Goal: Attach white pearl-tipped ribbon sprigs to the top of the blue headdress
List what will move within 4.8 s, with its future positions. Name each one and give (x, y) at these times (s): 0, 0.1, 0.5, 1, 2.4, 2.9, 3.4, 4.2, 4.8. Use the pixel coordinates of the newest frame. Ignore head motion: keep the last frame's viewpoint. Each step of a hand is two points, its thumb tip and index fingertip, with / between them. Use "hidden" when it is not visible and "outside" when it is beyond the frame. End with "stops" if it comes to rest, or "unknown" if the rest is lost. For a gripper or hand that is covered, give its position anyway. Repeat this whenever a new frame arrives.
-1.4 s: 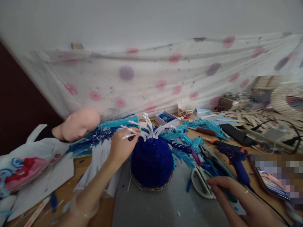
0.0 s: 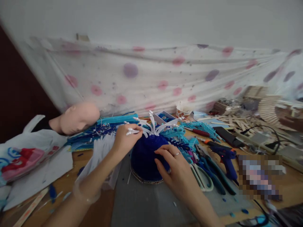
white pearl-tipped ribbon sprig: (136, 131) (135, 128) (131, 125) (139, 127) (142, 126) (145, 126) (143, 128) (138, 126) (137, 125)
left hand: (141, 131)/(143, 133) (142, 130)/(143, 131) (141, 126)/(140, 127) (144, 129)/(146, 130) (143, 129)/(146, 131) (144, 129)/(147, 132) (143, 130)/(146, 132) (137, 128)/(141, 128) (136, 123)/(137, 122)
right hand: (159, 158)/(153, 154) (159, 159)/(154, 154) (160, 161)/(154, 156) (159, 162)/(154, 158) (160, 161)/(154, 158) (158, 158)/(153, 156) (155, 150)/(150, 150) (153, 142)/(151, 139) (160, 150)/(155, 144)

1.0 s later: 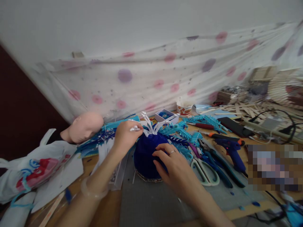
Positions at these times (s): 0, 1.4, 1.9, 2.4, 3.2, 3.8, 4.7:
white pearl-tipped ribbon sprig: (136, 129) (139, 127) (143, 127) (141, 129) (136, 128) (134, 127) (134, 129)
left hand: (141, 130)/(143, 130) (141, 130)/(145, 132) (142, 130)/(145, 133) (141, 131)/(143, 133) (135, 130)/(138, 130) (133, 125)/(133, 124) (130, 126)/(128, 128)
right hand: (157, 160)/(152, 157) (158, 159)/(152, 156) (156, 156)/(151, 155) (151, 149)/(147, 149) (150, 141)/(147, 138) (155, 148)/(150, 143) (148, 137)/(147, 137)

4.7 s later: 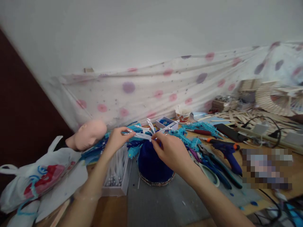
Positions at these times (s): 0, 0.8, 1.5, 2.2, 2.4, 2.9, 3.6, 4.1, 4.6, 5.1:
white pearl-tipped ribbon sprig: (139, 135) (133, 132) (132, 134) (135, 132) (136, 131) (135, 131) (140, 134) (137, 133) stops
left hand: (136, 132)/(133, 134) (137, 132)/(139, 131) (137, 135)/(135, 133) (136, 124)/(135, 130) (138, 122)/(136, 127) (140, 124)/(137, 120) (138, 123)/(135, 120) (135, 121)/(136, 125) (139, 132)/(137, 133) (137, 131)/(135, 127)
right hand: (153, 142)/(152, 141) (143, 134)/(138, 135) (139, 135)/(139, 137) (141, 131)/(141, 132) (141, 129)/(141, 130) (140, 132)/(141, 130) (146, 132)/(148, 133) (143, 130)/(144, 133) (140, 133)/(141, 129) (142, 133)/(142, 128)

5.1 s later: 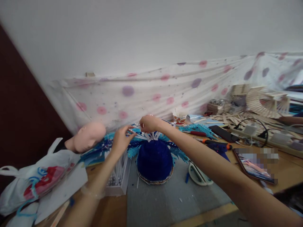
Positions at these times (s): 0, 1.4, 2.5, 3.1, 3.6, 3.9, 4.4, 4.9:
left hand: (136, 132)/(135, 128) (144, 143)/(148, 139) (143, 149)/(145, 145) (152, 192)/(156, 195) (141, 167)/(141, 166) (154, 144)/(149, 139) (155, 145)/(150, 143) (156, 146)/(148, 139)
right hand: (141, 134)/(141, 129) (146, 131)/(144, 131) (156, 132)/(151, 132) (150, 164)/(141, 152) unknown

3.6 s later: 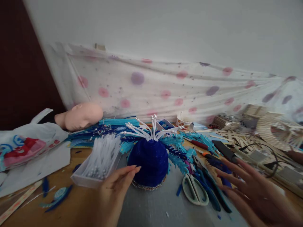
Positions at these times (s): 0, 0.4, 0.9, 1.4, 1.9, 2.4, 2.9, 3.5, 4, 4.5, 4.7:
left hand: (132, 168)/(133, 166) (153, 145)/(148, 137) (154, 145)/(148, 141) (155, 147)/(148, 137) (152, 149)/(147, 136) (146, 147)/(140, 135) (157, 183)/(160, 182) outside/(172, 194) outside/(182, 197) outside/(187, 197) outside/(186, 198)

